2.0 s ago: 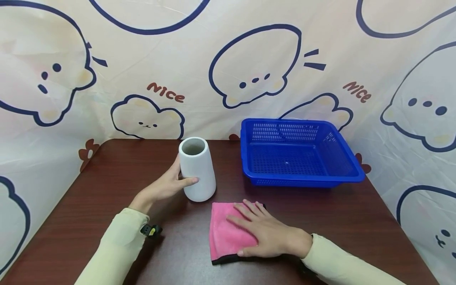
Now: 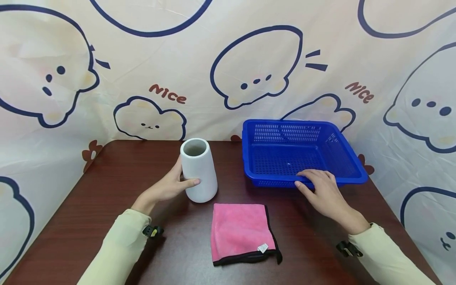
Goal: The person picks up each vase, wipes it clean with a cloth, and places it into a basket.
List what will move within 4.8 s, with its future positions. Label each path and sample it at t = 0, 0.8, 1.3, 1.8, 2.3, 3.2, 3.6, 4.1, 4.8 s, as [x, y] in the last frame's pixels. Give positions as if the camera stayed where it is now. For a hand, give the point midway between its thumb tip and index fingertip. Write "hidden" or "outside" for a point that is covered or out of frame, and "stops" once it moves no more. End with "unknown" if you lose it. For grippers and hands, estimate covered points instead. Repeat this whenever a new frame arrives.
white ceramic vase: [199, 170] [199, 171] [199, 170] [198, 166] [202, 157] [212, 140] [221, 132] [234, 125] [257, 123]
left hand: [193, 163] [193, 164] [194, 163] [194, 159] [198, 150] [208, 134] [217, 126] [230, 117] [254, 114]

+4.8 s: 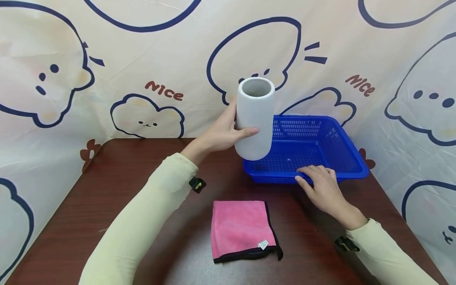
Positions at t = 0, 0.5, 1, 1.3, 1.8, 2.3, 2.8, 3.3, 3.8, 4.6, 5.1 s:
white ceramic vase: [255, 120] [266, 124] [279, 127] [285, 129] [291, 138] [288, 146] [288, 154] [289, 154] [290, 155] [288, 163] [288, 163]
left hand: [251, 110] [262, 115] [276, 121] [282, 123] [289, 136] [291, 145] [295, 152] [289, 154] [288, 155] [284, 162] [283, 162]

